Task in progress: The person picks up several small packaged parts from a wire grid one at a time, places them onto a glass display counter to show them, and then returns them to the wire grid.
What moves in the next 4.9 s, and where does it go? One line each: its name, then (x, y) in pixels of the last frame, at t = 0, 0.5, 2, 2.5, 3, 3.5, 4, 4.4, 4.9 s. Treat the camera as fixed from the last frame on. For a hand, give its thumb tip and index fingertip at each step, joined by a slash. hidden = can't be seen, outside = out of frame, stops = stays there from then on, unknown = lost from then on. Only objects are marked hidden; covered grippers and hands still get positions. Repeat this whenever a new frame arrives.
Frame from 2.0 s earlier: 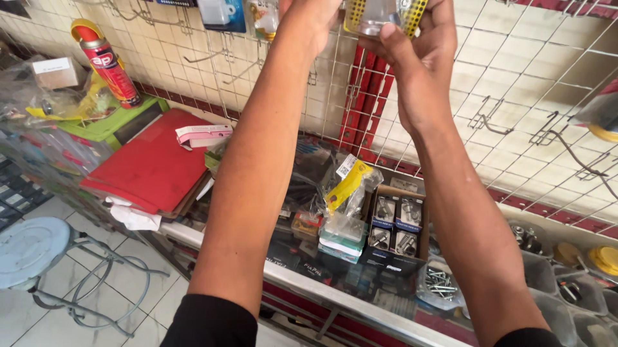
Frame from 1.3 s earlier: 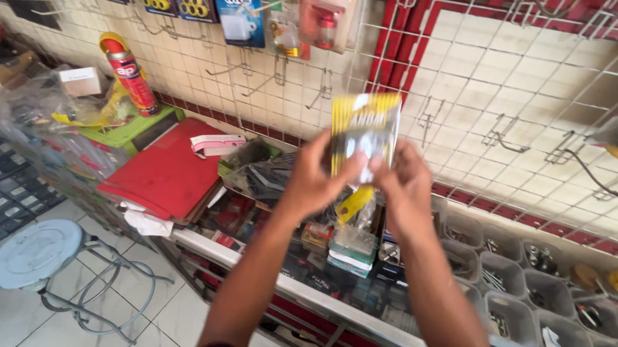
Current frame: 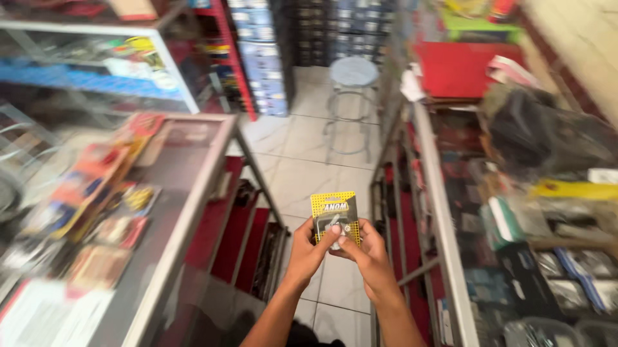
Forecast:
yellow blister pack with silver part: (335, 221) outside hidden hidden hidden hidden hidden hidden hidden
left hand: (338, 228)/(339, 221) (228, 335)/(233, 322) outside unknown
right hand: (342, 236)/(341, 223) (233, 346)/(228, 321) outside unknown

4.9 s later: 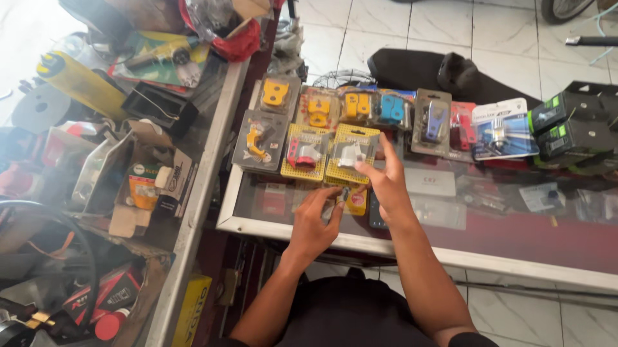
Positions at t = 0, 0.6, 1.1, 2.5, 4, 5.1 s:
yellow blister pack with silver part: (351, 155) (348, 160) (349, 162) (414, 194) hidden hidden
left hand: (339, 205)/(337, 189) (349, 215)/(347, 191) (350, 216)/(348, 194) outside outside outside
right hand: (358, 164)/(377, 134) (359, 168)/(369, 144) (360, 168)/(369, 147) outside outside outside

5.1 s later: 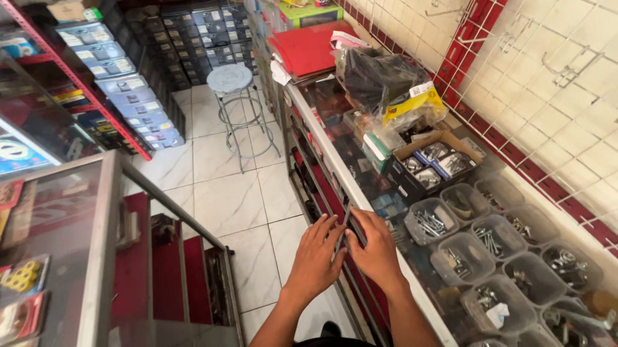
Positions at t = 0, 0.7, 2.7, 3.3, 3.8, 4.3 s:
left hand: (342, 251)/(342, 226) (343, 163)/(346, 143) unknown
right hand: (349, 232)/(352, 208) (349, 154)/(355, 137) outside unknown

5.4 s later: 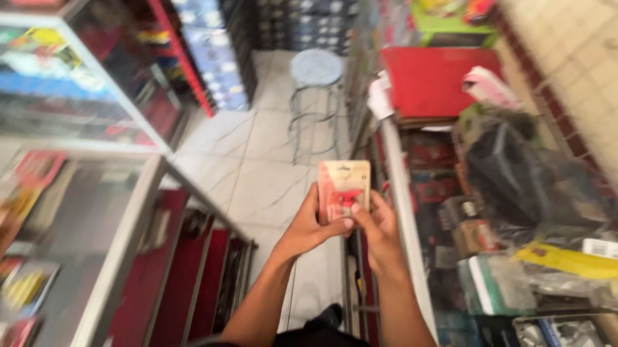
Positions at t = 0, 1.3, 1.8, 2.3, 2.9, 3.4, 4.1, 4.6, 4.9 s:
beige-red blister pack with red part: (344, 194) outside outside outside outside hidden hidden hidden hidden
left hand: (351, 228)/(340, 186) outside outside unknown
right hand: (355, 205)/(352, 190) outside outside outside unknown

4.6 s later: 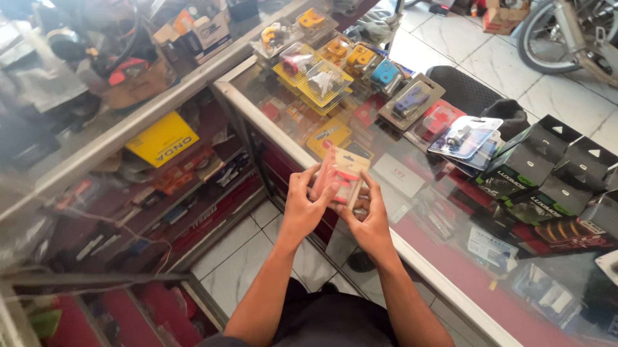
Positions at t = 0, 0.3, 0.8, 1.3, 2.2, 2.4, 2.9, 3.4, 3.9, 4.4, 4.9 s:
beige-red blister pack with red part: (340, 177) (340, 154) (338, 123) (347, 117) (349, 113) (349, 112) (350, 113) (350, 113) (350, 113) hidden hidden
left hand: (334, 185)/(318, 163) (329, 151)/(324, 134) (320, 134)/(315, 106) (317, 135)/(318, 103) (318, 138)/(319, 105) (318, 138)/(318, 105) (316, 131)/(318, 110) (374, 192)/(390, 171) outside outside outside
right hand: (338, 207)/(361, 171) (330, 176)/(356, 147) (327, 138)/(351, 116) (332, 127)/(364, 105) (332, 121)/(365, 100) (332, 122)/(365, 99) (334, 128)/(366, 111) (381, 199)/(402, 179) outside outside outside

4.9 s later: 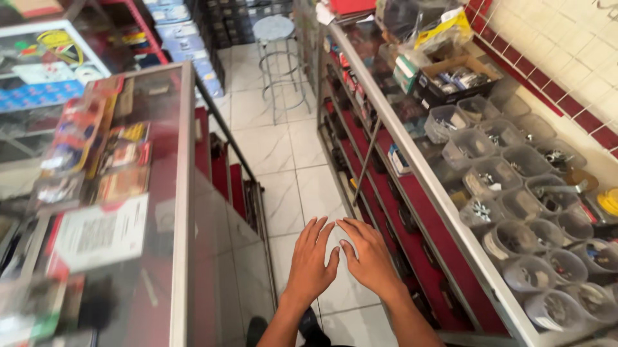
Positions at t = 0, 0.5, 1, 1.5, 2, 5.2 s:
left hand: (336, 250)/(331, 224) (329, 180)/(326, 159) (357, 106)/(358, 86) (385, 63)/(387, 45) (402, 10)/outside unknown
right hand: (344, 243)/(339, 221) (344, 173)/(345, 155) (371, 93)/(373, 78) (389, 60)/(392, 45) (406, 22)/(413, 10) outside

